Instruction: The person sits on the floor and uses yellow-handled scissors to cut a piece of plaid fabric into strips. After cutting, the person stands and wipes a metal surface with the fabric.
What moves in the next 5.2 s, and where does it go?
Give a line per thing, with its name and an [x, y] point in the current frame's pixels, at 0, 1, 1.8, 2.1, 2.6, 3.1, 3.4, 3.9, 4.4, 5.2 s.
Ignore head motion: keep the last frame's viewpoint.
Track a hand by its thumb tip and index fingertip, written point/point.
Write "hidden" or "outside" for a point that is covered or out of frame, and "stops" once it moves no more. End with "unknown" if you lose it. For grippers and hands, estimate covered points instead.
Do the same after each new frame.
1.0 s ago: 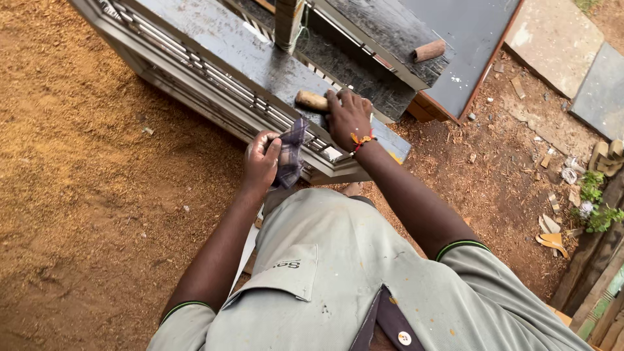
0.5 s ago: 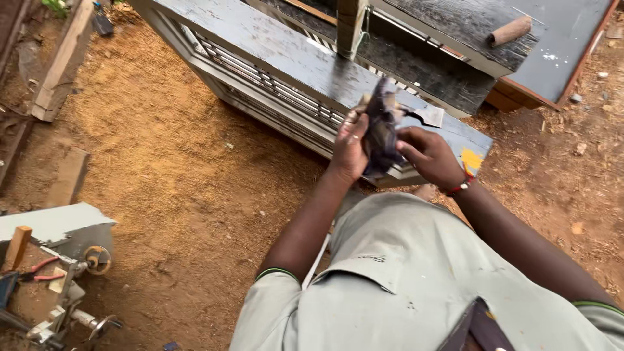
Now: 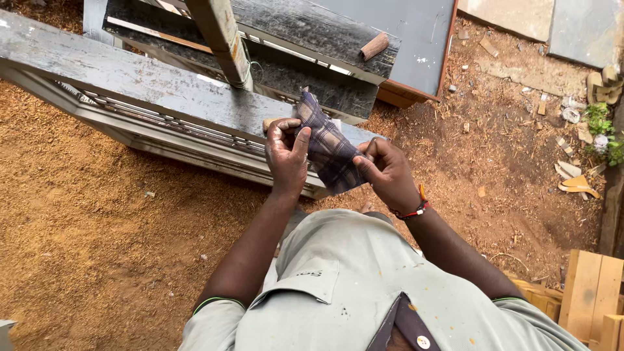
plaid fabric rag: [329, 146] [448, 176] [435, 164] [452, 150] [463, 159] [433, 150] [430, 164] [425, 166] [412, 170] [432, 173]
left hand: [307, 129]/[296, 122] [422, 159]/[429, 153] [442, 126]/[429, 123] [422, 132]/[411, 133] [407, 128]/[409, 125] [400, 149]/[391, 126] [400, 146]/[391, 122] [404, 153]/[405, 137] [377, 150]/[381, 133] [393, 166]/[385, 129]
right hand: [356, 160]/[371, 163] [462, 167]/[489, 154] [460, 156]/[460, 157] [510, 130]/[507, 132] [525, 153]/[517, 142] [500, 150]/[497, 143] [489, 148]/[458, 135] [472, 139]/[460, 124] [459, 171]/[452, 153] [478, 170]/[470, 142]

